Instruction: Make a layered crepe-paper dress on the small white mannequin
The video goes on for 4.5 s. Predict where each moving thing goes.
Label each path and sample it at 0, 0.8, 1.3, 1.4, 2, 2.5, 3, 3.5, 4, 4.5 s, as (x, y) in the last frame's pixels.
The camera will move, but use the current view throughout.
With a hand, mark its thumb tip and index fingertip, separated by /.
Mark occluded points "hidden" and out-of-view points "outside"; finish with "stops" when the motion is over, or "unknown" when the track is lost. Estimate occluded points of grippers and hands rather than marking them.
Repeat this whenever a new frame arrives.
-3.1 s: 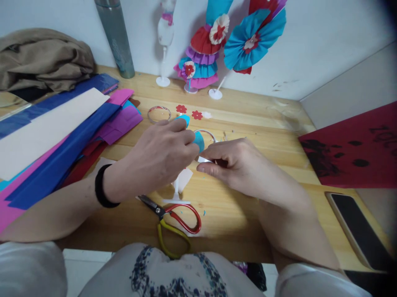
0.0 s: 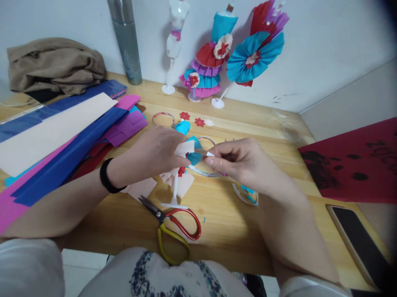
thin roll of double-sided tape: (204, 163) (199, 161) (197, 160) (196, 160) (195, 160) (197, 161) (196, 161) (194, 160) stops
pale pink crepe-paper strip being pleated: (184, 149) (179, 147) (177, 145) (177, 145) (173, 144) (175, 144) (179, 148) (174, 144) stops
left hand: (184, 158)/(173, 158) (180, 150)/(165, 149) (179, 149)/(166, 153) (177, 149)/(167, 154) (177, 145)/(164, 147) (180, 149)/(164, 147) (173, 150)/(167, 154) (176, 149)/(171, 156) (177, 150)/(167, 153) (176, 148)/(164, 148)

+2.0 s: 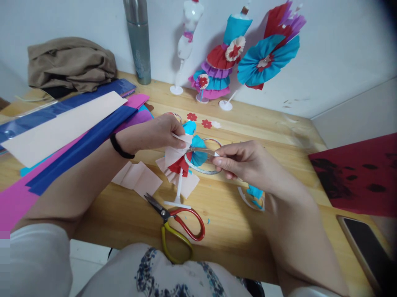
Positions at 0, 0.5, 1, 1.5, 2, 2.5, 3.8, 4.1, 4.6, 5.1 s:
left hand: (185, 144)/(172, 146) (188, 149)/(172, 146) (181, 149)/(175, 153) (183, 148)/(178, 155) (184, 149)/(175, 152) (183, 148)/(171, 147) unknown

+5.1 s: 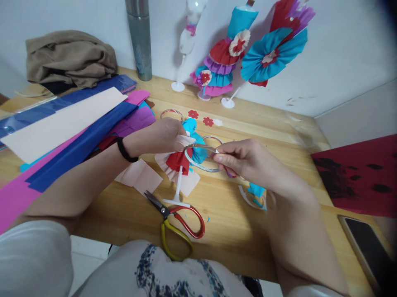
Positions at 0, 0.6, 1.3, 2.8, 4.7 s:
thin roll of double-sided tape: (203, 158) (204, 159) (205, 161) (208, 167) (203, 169)
right hand: (208, 155)/(225, 171) (208, 151)/(229, 166) (209, 152)/(229, 165) (210, 156)/(229, 169) (214, 165)/(220, 175)

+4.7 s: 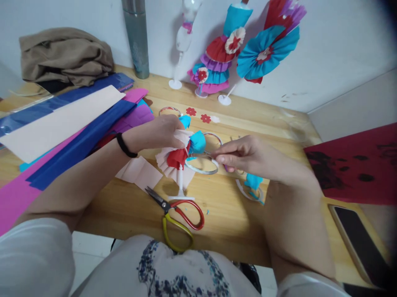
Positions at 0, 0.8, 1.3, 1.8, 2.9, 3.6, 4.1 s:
scissors with red and yellow handles: (174, 213) (174, 217) (188, 206) (210, 191) (204, 181) stops
right hand: (212, 160)/(218, 170) (189, 229)/(171, 215) unknown

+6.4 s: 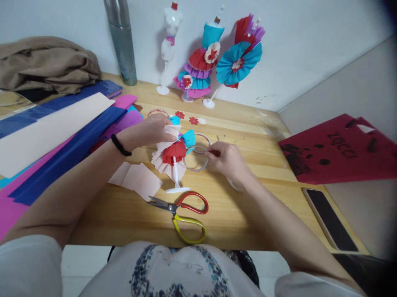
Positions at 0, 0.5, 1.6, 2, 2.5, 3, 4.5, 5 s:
thin roll of double-sided tape: (197, 158) (239, 171) hidden hidden hidden hidden (245, 161) (245, 161)
pale pink crepe-paper strip being pleated: (172, 131) (173, 131) (177, 134) (180, 137) (180, 130) (176, 127) stops
left hand: (173, 138)/(166, 138) (173, 138)/(167, 139) (171, 138)/(179, 117) (171, 137)/(190, 110) (177, 133)/(187, 110) (175, 133)/(179, 117) (178, 135)/(185, 125) (179, 137)/(185, 121)
right hand: (207, 154)/(206, 158) (245, 159)/(242, 162) (188, 126)/(182, 124) (186, 127)/(185, 129) (186, 123)/(183, 120) (187, 138)/(185, 125) (181, 131)/(179, 122) (185, 128)/(182, 126)

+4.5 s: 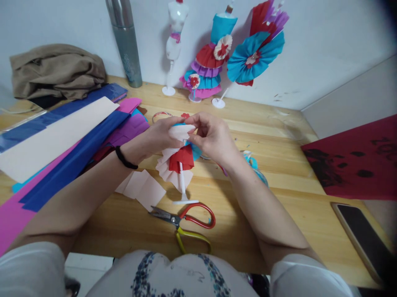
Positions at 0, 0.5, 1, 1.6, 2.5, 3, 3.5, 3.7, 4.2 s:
pale pink crepe-paper strip being pleated: (181, 132) (181, 132) (181, 132) (182, 133) (183, 135) (183, 136) (182, 134) (186, 144) (194, 153)
left hand: (182, 142)/(190, 130) (183, 144)/(190, 125) (183, 144)/(188, 124) (183, 143)/(189, 126) (186, 144)/(191, 119) (187, 150)/(191, 118) (180, 116)/(187, 121) (184, 136)/(186, 137) (187, 152)/(189, 147)
right hand: (186, 137)/(183, 127) (190, 134)/(187, 132) (192, 143)/(192, 143) (186, 145)/(194, 144) (189, 145)/(192, 143) (190, 144)/(192, 143) (189, 143)/(194, 143) (195, 145)/(198, 146) (201, 152)/(195, 152)

